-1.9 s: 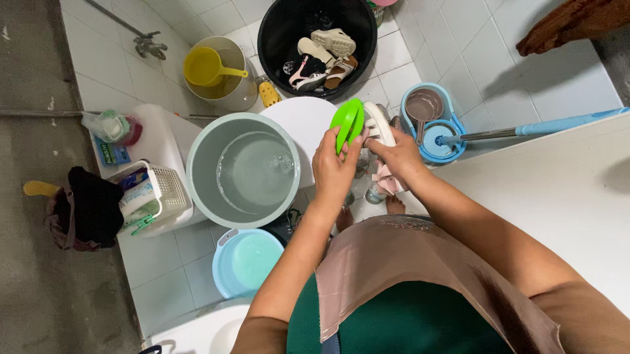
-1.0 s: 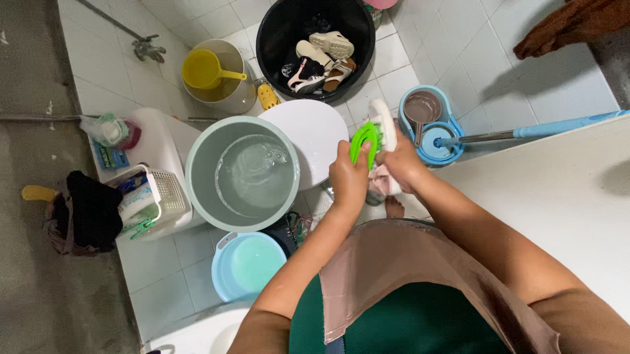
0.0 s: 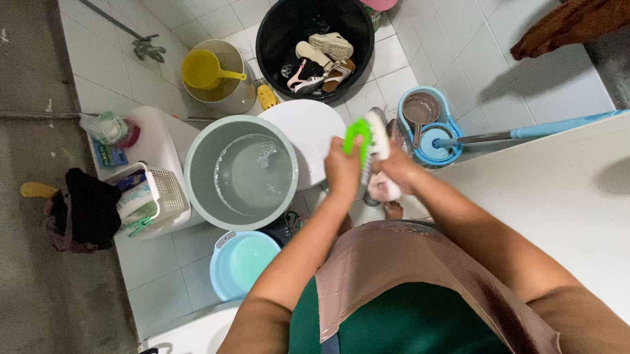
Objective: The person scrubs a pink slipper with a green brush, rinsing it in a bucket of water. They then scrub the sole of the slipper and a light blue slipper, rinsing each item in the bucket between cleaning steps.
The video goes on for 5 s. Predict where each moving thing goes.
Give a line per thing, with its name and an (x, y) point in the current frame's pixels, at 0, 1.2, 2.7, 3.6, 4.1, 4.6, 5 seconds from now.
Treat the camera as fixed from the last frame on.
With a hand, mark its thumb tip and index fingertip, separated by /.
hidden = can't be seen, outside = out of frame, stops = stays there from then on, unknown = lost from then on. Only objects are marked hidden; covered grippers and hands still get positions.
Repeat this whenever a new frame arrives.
green scrub brush: (359, 141) (344, 139) (372, 127) (373, 143) (373, 148) (374, 138) (372, 145)
pink slipper with white sole: (380, 157) (370, 153) (391, 152) (394, 145) (401, 138) (392, 157) (399, 140)
left hand: (360, 139)/(348, 149) (355, 138)/(355, 144) (381, 141)/(355, 109) (377, 152)/(356, 117) (380, 151)/(358, 119) (378, 150)/(358, 117) (375, 155)/(360, 124)
right hand: (374, 168)/(375, 149) (365, 155)/(396, 111) (390, 126)/(396, 106) (394, 122)/(405, 101) (413, 112)/(417, 96) (401, 129)/(394, 117) (415, 110)/(407, 109)

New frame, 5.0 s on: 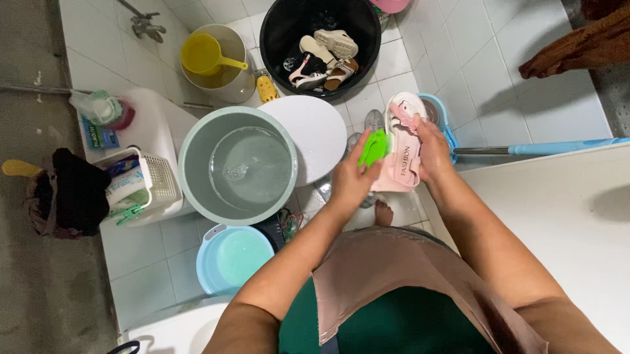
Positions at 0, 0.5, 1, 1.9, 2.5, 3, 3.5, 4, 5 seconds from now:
green scrub brush: (374, 148) (323, 140) (310, 141) (250, 164) (303, 156) (302, 123) (315, 150) (334, 181) (240, 273)
pink slipper with white sole: (401, 144) (394, 138) (404, 139) (355, 160) (329, 160) (332, 148) (363, 150) (363, 180) (355, 208)
left hand: (377, 159)/(363, 127) (327, 152)/(321, 142) (314, 152)/(301, 142) (249, 163)/(247, 163) (279, 153)/(294, 146) (302, 128)/(291, 107) (338, 134)/(327, 135) (355, 161)/(361, 160) (244, 275)/(232, 277)
right hand: (418, 115)/(410, 112) (411, 127)/(412, 116) (435, 110)/(413, 113) (348, 146)/(354, 142) (328, 156)/(326, 150) (335, 150)/(326, 138) (375, 169)/(377, 165) (361, 203)/(358, 159) (373, 213)/(365, 208)

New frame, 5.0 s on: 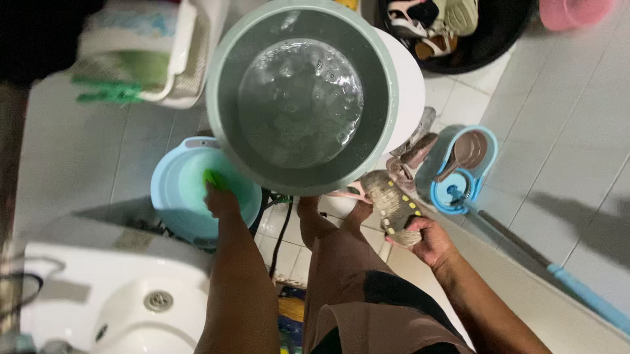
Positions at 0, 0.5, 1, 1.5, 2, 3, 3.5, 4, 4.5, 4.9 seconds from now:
green scrub brush: (215, 182) (296, 197) (473, 205) (512, 242) (506, 262) (532, 237) (534, 238) (485, 185) (468, 153) (489, 169)
pink slipper with white sole: (390, 205) (425, 188) (449, 208) (490, 203) (492, 199) (492, 202) (499, 203) (503, 219) (515, 214) (501, 223)
left hand: (219, 186)/(203, 180) (307, 200)/(291, 197) (473, 222)/(472, 193) (492, 258)/(517, 254) (480, 275)/(511, 260) (516, 254)/(550, 226) (518, 254)/(548, 227) (480, 207)/(490, 172) (476, 160)/(473, 121) (493, 183)/(504, 143)
right hand: (409, 227)/(397, 210) (457, 188)/(433, 181) (478, 204)/(457, 191) (514, 210)/(501, 197) (520, 202)/(507, 193) (527, 217)/(514, 199) (533, 217)/(512, 198) (525, 238)/(520, 207) (534, 245)/(541, 203) (515, 248)/(521, 205)

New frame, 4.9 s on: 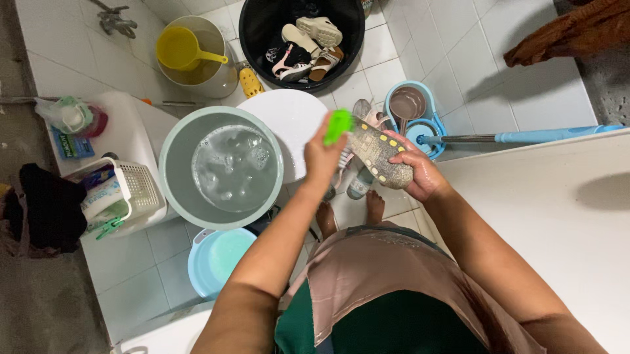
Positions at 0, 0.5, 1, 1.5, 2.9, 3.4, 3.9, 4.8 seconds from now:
green scrub brush: (338, 128) (334, 125) (371, 144) (367, 137) (404, 185) (350, 141) (355, 142) (355, 129)
pink slipper with white sole: (377, 152) (375, 158) (377, 160) (385, 160) (384, 139) (389, 146) (386, 152) (384, 155)
left hand: (347, 134)/(331, 109) (343, 132)/(334, 104) (371, 161)/(365, 130) (373, 148)/(365, 115) (400, 200)/(404, 167) (358, 152)/(348, 123) (361, 155)/(349, 127) (369, 143)/(361, 112)
right hand: (394, 161)/(384, 133) (394, 165)/(382, 138) (401, 139)/(380, 138) (421, 130)/(378, 134) (416, 126)/(392, 129) (415, 132)/(388, 134) (413, 134)/(385, 137) (416, 128)/(381, 132)

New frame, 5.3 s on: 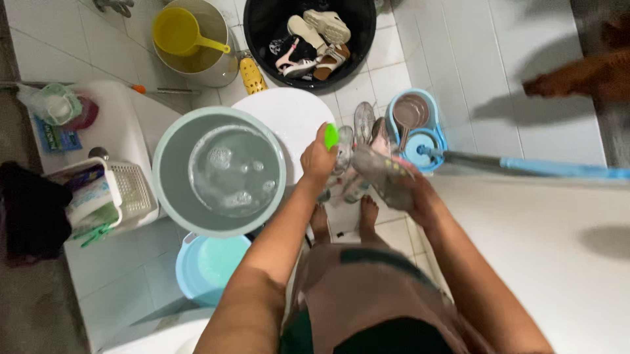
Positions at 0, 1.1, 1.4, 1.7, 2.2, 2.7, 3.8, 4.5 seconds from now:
green scrub brush: (331, 137) (283, 124) stops
pink slipper with white sole: (382, 177) (350, 169) (327, 167) (309, 158) (318, 164) (318, 162) (313, 156) (327, 150)
left hand: (335, 146)/(326, 123) (219, 176)/(215, 174) (247, 164)/(259, 154) (270, 143)/(281, 134) (247, 162)/(263, 158) (209, 175)/(214, 171) (306, 154)/(302, 135) (295, 152)/(295, 130)
right hand: (395, 179)/(390, 159) (356, 169)/(355, 157) (330, 165)/(324, 155) (312, 161)/(308, 148) (319, 163)/(314, 149) (317, 163)/(311, 150) (344, 147)/(341, 139) (369, 139)/(350, 140)

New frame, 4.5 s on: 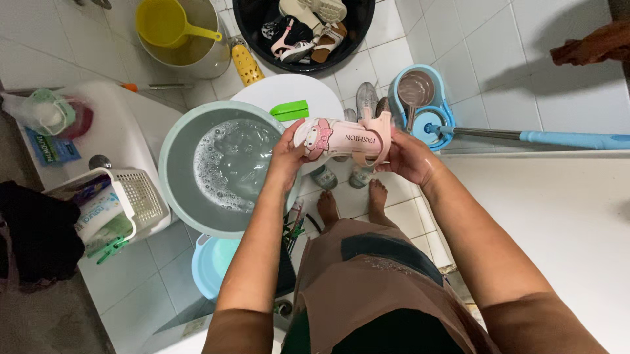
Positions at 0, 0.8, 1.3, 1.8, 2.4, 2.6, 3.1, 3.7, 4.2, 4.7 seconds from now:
green scrub brush: (289, 111) (289, 111) (289, 111) (316, 105) (394, 160) (372, 142) (401, 168) (374, 142) (391, 168) (369, 143)
pink slipper with white sole: (343, 139) (367, 151) (389, 148) (396, 134) (379, 133) (375, 147) (389, 129) (388, 134) (388, 128) (385, 138)
left hand: (308, 142)/(305, 119) (331, 145)/(326, 141) (295, 116)/(288, 123) (316, 110)/(301, 102) (394, 176)/(391, 147) (384, 161)/(375, 131) (402, 184)/(399, 153) (379, 158)/(377, 130) (393, 179)/(387, 148) (378, 163)/(377, 143)
right hand: (389, 124)/(366, 126) (381, 171)/(379, 146) (407, 165)/(402, 143) (414, 144)/(404, 123) (404, 129)/(379, 140) (401, 135)/(377, 141) (415, 128)/(389, 134) (420, 123)/(389, 126) (419, 123)/(387, 126) (414, 127)/(381, 132)

